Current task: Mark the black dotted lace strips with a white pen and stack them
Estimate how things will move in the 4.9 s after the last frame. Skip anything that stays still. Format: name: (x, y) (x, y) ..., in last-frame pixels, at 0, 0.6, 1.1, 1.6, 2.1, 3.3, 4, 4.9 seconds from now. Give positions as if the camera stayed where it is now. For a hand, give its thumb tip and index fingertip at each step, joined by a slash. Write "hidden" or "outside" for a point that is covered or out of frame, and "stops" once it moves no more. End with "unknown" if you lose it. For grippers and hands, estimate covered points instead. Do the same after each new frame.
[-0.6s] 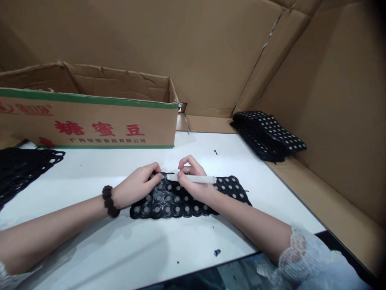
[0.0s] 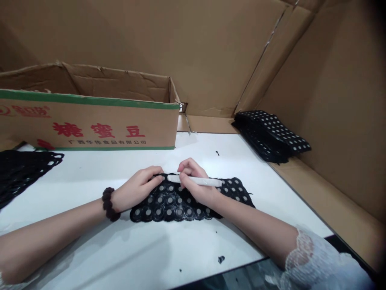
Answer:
white pen: (195, 180) (196, 178) (189, 186) (190, 180) (192, 183) (190, 187) (187, 196) (187, 185)
black dotted lace strip: (191, 202) (191, 201) (190, 201) (193, 197) (190, 193) stops
left hand: (164, 176)/(161, 184) (164, 176)/(163, 184) (164, 176)/(162, 184) (166, 172)/(164, 181) (164, 178)/(160, 180) (162, 178)/(156, 182) (158, 187)/(151, 193) (159, 184)/(154, 185)
right hand: (182, 173)/(181, 171) (183, 173)/(183, 172) (176, 177)/(174, 182) (180, 170)/(181, 176) (177, 178)/(183, 188) (176, 179)/(181, 189) (171, 188)/(179, 198) (173, 182)/(174, 183)

